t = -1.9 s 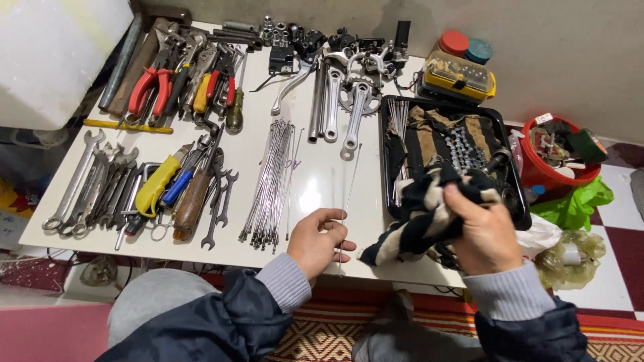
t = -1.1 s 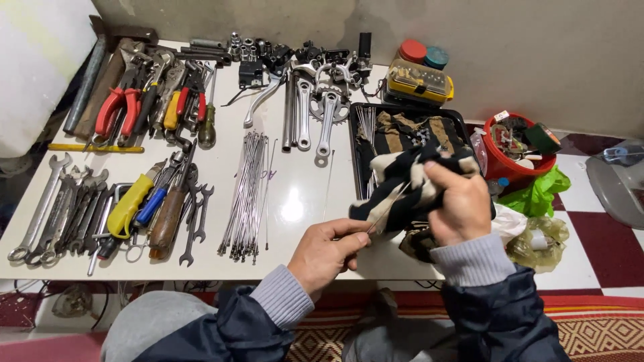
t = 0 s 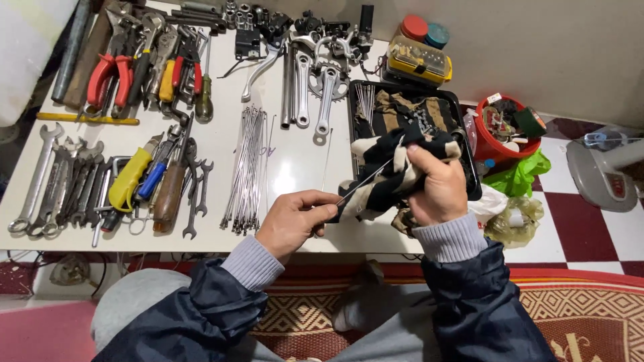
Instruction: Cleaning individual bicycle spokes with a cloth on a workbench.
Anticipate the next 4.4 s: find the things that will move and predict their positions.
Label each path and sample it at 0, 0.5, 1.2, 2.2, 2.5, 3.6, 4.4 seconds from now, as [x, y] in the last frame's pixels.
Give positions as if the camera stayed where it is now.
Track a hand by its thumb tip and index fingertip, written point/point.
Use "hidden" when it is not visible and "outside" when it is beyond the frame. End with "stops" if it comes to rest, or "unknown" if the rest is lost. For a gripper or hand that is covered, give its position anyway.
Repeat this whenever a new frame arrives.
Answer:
black and cream striped cloth: [394, 173] [369, 184] [356, 180] [374, 171] [354, 183] [391, 159] [392, 154]
thin steel bicycle spoke: [376, 173] [376, 167] [366, 150] [370, 166] [360, 157] [371, 168] [374, 165]
left hand: [336, 208]/[340, 198] [333, 204]/[341, 199] [328, 195]/[330, 192] [331, 205]/[340, 209] [330, 197]/[336, 203] [332, 205]/[337, 210] [328, 207]/[338, 210]
right hand: [403, 149]/[412, 139] [376, 161]/[382, 147] [349, 171]/[354, 153] [385, 146]/[387, 135] [354, 168]/[364, 158] [406, 138]/[418, 122] [391, 135]/[410, 116]

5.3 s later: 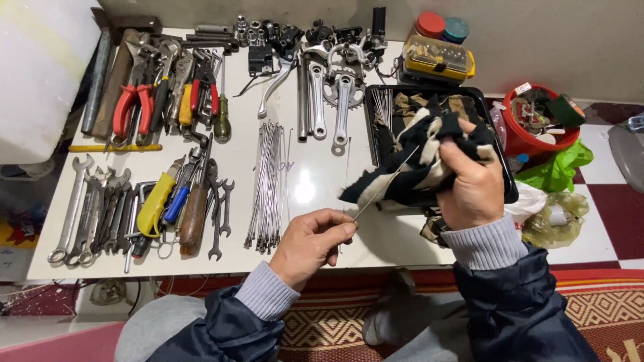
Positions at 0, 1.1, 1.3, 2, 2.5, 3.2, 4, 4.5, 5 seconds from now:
black and cream striped cloth: [421, 161] [414, 174] [418, 179] [406, 183] [397, 193] [397, 193] [405, 185] [376, 212] [378, 215]
thin steel bicycle spoke: [392, 176] [389, 186] [387, 191] [381, 178] [381, 191] [382, 193] [387, 196] [380, 179] [384, 184]
left hand: [354, 226]/[354, 223] [347, 221]/[341, 237] [346, 224]/[337, 238] [340, 215]/[340, 229] [349, 220]/[342, 229] [352, 225]/[348, 225] [361, 226]/[365, 232] [359, 222]/[357, 222] [360, 218]/[360, 217]
right hand: [441, 138]/[451, 123] [436, 158]/[448, 142] [429, 164]/[446, 146] [423, 156]/[425, 136] [414, 163]/[420, 155] [413, 168]/[420, 156] [427, 162]/[433, 152] [375, 202]/[379, 188] [379, 203]/[382, 197]

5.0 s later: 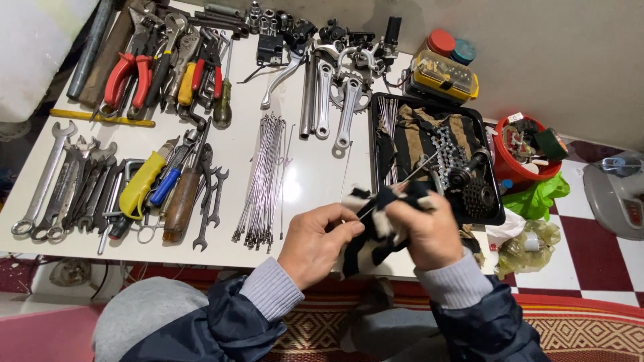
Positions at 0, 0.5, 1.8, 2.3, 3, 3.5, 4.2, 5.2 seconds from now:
black and cream striped cloth: [380, 221] [398, 207] [401, 203] [416, 197] [443, 187] [387, 210] [433, 187] [411, 198]
thin steel bicycle spoke: [390, 191] [385, 197] [409, 181] [406, 191] [422, 190] [432, 156] [410, 192] [393, 198]
left hand: [362, 223]/[362, 222] [361, 205]/[355, 213] [370, 233]/[374, 233] [366, 243]/[367, 242] [361, 231]/[369, 233] [372, 212]/[376, 205] [357, 239]/[358, 235] [365, 224]/[363, 218]
right hand: [383, 209]/[387, 204] [391, 199]/[400, 188] [410, 186]/[414, 173] [432, 174]/[440, 174] [470, 157]/[476, 153] [373, 202]/[382, 193] [463, 155]/[466, 154] [426, 176]/[431, 165]

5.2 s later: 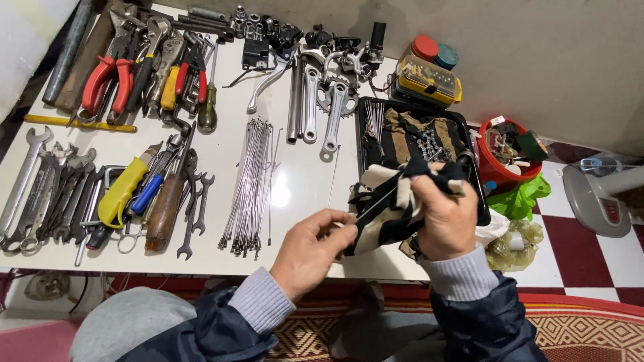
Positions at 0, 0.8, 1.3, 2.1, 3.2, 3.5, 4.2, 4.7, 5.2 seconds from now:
black and cream striped cloth: [397, 201] [402, 194] [410, 191] [405, 200] [412, 197] [411, 200] [414, 196] [379, 219] [417, 198]
thin steel bicycle spoke: [380, 201] [372, 202] [380, 196] [369, 200] [379, 198] [379, 204] [370, 200] [378, 202] [396, 206]
left hand: [353, 227]/[352, 222] [340, 221]/[334, 227] [334, 218]/[331, 226] [333, 211]/[327, 218] [338, 221]/[336, 230] [340, 223]/[337, 231] [337, 225]/[338, 228] [344, 231]/[349, 231] [336, 258]/[344, 260]
right hand: [412, 179]/[417, 168] [418, 167]/[423, 163] [429, 174]/[435, 160] [414, 175]/[424, 166] [439, 177]/[447, 162] [439, 180]/[441, 170] [429, 176]/[432, 164] [400, 191]/[401, 178] [446, 171]/[451, 160]

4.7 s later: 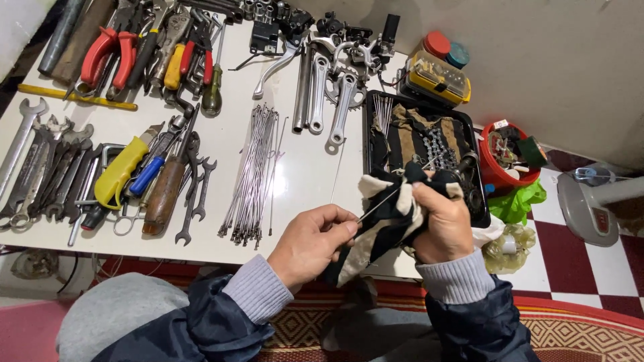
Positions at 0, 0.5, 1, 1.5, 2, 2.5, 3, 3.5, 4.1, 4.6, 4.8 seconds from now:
black and cream striped cloth: [387, 216] [427, 197] [391, 214] [414, 201] [400, 203] [397, 208] [387, 229] [389, 230] [385, 227] [390, 228] [396, 223]
thin steel bicycle spoke: [387, 199] [407, 204] [406, 182] [407, 195] [406, 190] [399, 197] [260, 168] [256, 167] hidden hidden hidden
left hand: [352, 226]/[357, 226] [342, 253]/[349, 255] [351, 243]/[359, 236] [343, 251]/[348, 248] [347, 253]/[350, 251] [346, 268]/[344, 265] [275, 229]/[273, 227] [256, 214]/[257, 215] [306, 222]/[293, 227] [318, 227]/[310, 241] [312, 230]/[308, 242]
right hand: [411, 189]/[413, 176] [458, 172]/[465, 161] [397, 197]/[401, 190] [432, 179]/[437, 165] [422, 179]/[426, 178] [424, 172]/[426, 173] [388, 201]/[394, 201] [397, 202]/[403, 200] [386, 229]/[388, 196] [397, 223]/[395, 199] [421, 202]/[429, 195]

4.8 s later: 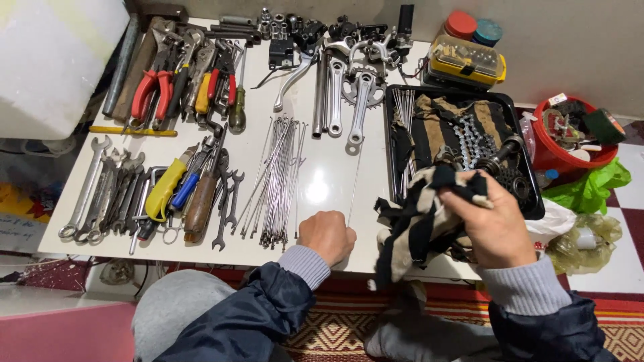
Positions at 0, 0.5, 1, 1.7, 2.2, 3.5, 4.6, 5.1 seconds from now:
black and cream striped cloth: [418, 221] [433, 209] [447, 201] [388, 213] [415, 178] [443, 184] [453, 171] [402, 197]
thin steel bicycle spoke: [353, 193] [351, 196] [352, 222] [396, 169] [409, 185] [415, 195] [414, 204] [377, 217]
left hand: [339, 233]/[335, 246] [345, 234]/[334, 242] [349, 262]/[351, 257] [368, 230]/[369, 233] [372, 242]/[381, 237] [370, 241]/[372, 236] [374, 250]/[384, 249] [379, 224]/[382, 224]
right hand: [443, 197]/[450, 189] [466, 173]/[461, 164] [486, 167]/[489, 155] [383, 206]/[383, 198] [431, 153]/[438, 142] [478, 148]/[513, 144] [476, 146]/[495, 133] [394, 194]/[416, 167]

